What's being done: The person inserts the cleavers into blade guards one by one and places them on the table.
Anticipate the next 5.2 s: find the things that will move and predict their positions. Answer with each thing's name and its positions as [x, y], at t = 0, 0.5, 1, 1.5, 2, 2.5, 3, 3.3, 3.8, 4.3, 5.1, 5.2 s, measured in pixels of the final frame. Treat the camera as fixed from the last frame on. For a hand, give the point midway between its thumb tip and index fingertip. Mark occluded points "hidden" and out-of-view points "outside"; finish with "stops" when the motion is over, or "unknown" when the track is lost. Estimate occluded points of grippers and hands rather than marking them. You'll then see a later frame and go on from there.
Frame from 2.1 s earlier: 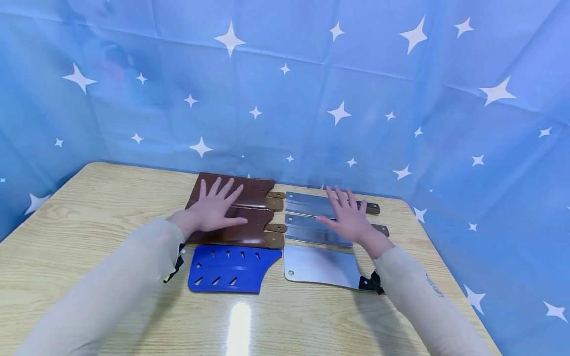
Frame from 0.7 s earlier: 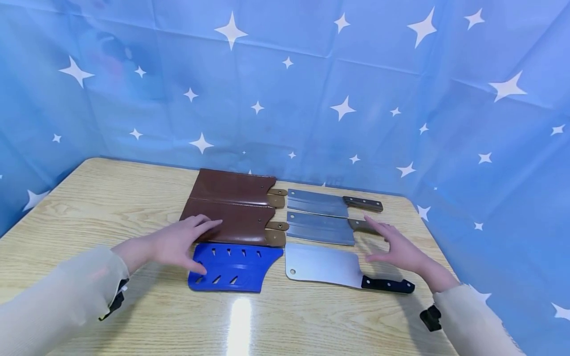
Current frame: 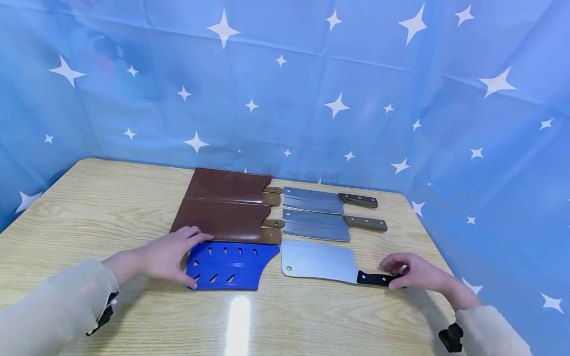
blue plastic blade guard: [227, 266] [227, 268] [227, 271] [227, 253] [228, 228] [226, 222] [224, 221] [223, 221] [223, 222] [221, 220] [231, 228] [233, 229]
black-handled cleaver: [337, 265] [338, 263] [342, 257] [341, 244] [335, 232] [335, 237] [328, 242] [326, 243] [324, 241] [321, 234] [319, 227] [316, 226]
left hand: [213, 262] [214, 272] [217, 273] [216, 255] [217, 233] [214, 228] [212, 225] [211, 225] [211, 227] [208, 223] [220, 231] [222, 233]
right hand: [393, 276] [396, 280] [400, 271] [402, 262] [396, 251] [399, 252] [391, 253] [389, 253] [385, 249] [382, 241] [375, 236] [371, 236]

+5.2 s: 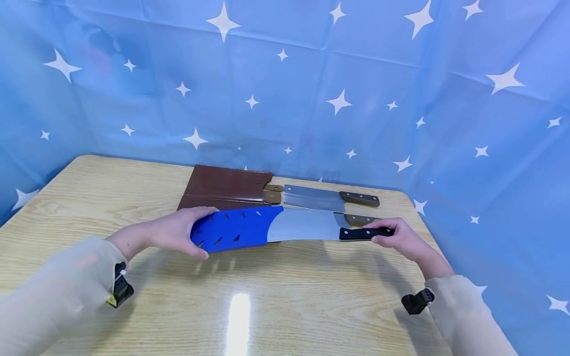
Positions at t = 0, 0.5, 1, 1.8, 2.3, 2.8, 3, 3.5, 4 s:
blue plastic blade guard: [232, 228] [241, 232] [251, 237] [252, 248] [251, 258] [249, 270] stops
black-handled cleaver: [317, 225] [305, 230] [283, 237] [282, 248] [281, 258] [279, 271] stops
left hand: [221, 233] [231, 235] [240, 239] [241, 250] [241, 259] [241, 269] [241, 270] [236, 233] [228, 210]
right hand: [373, 236] [362, 238] [339, 242] [340, 256] [345, 268] [345, 283] [344, 285] [350, 256] [367, 222]

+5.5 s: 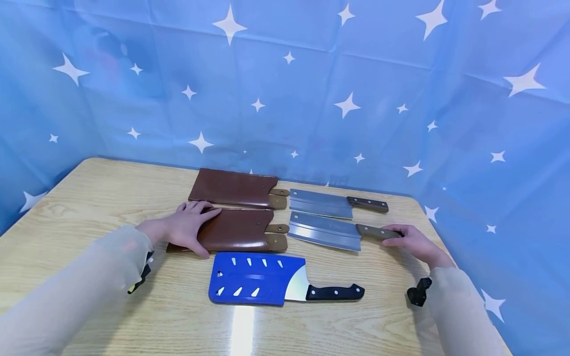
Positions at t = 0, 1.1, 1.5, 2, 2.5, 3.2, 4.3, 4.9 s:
brown leather blade guard: [229, 230] [233, 223] [237, 224] [246, 226] [250, 226] [258, 224] [263, 220] [265, 222]
wooden-handled cleaver: [338, 232] [338, 231] [335, 231] [323, 230] [315, 228] [304, 226] [296, 222] [288, 222]
left hand: [223, 232] [230, 225] [234, 225] [242, 227] [247, 226] [254, 224] [260, 221] [261, 223]
right hand: [388, 235] [392, 233] [383, 231] [370, 227] [361, 224] [349, 221] [340, 218] [328, 220]

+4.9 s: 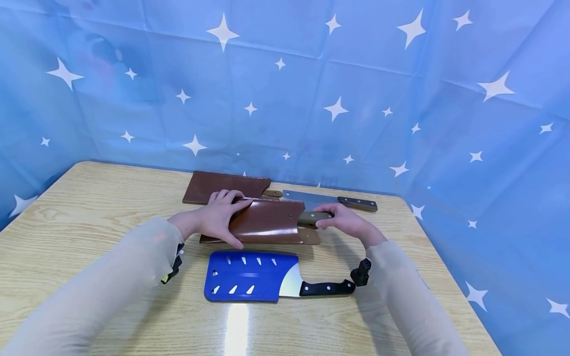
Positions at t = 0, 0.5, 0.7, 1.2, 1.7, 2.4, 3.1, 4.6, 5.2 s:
wooden-handled cleaver: [281, 222] [278, 225] [276, 228] stops
left hand: [255, 222] [254, 227] [253, 229] [251, 230] [248, 211] [236, 181] [224, 189] [224, 188] [230, 191]
right hand: [319, 219] [316, 222] [315, 225] [313, 227] [320, 219] [333, 217] [361, 199] [371, 203] [361, 201]

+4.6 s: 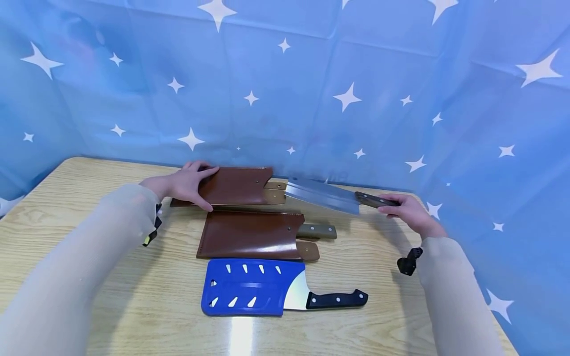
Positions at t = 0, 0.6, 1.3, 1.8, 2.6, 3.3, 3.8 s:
brown leather blade guard: [227, 187] [235, 190] [244, 195] [249, 194] [255, 194] [261, 193] [265, 192]
dark wooden-handled cleaver: [337, 198] [325, 200] [320, 201] [311, 200] [298, 197] [291, 194] [286, 192]
left hand: [223, 187] [230, 190] [237, 193] [242, 192] unknown
right hand: [385, 202] [374, 200] [367, 199] [359, 195] [345, 191] [337, 190] [330, 188]

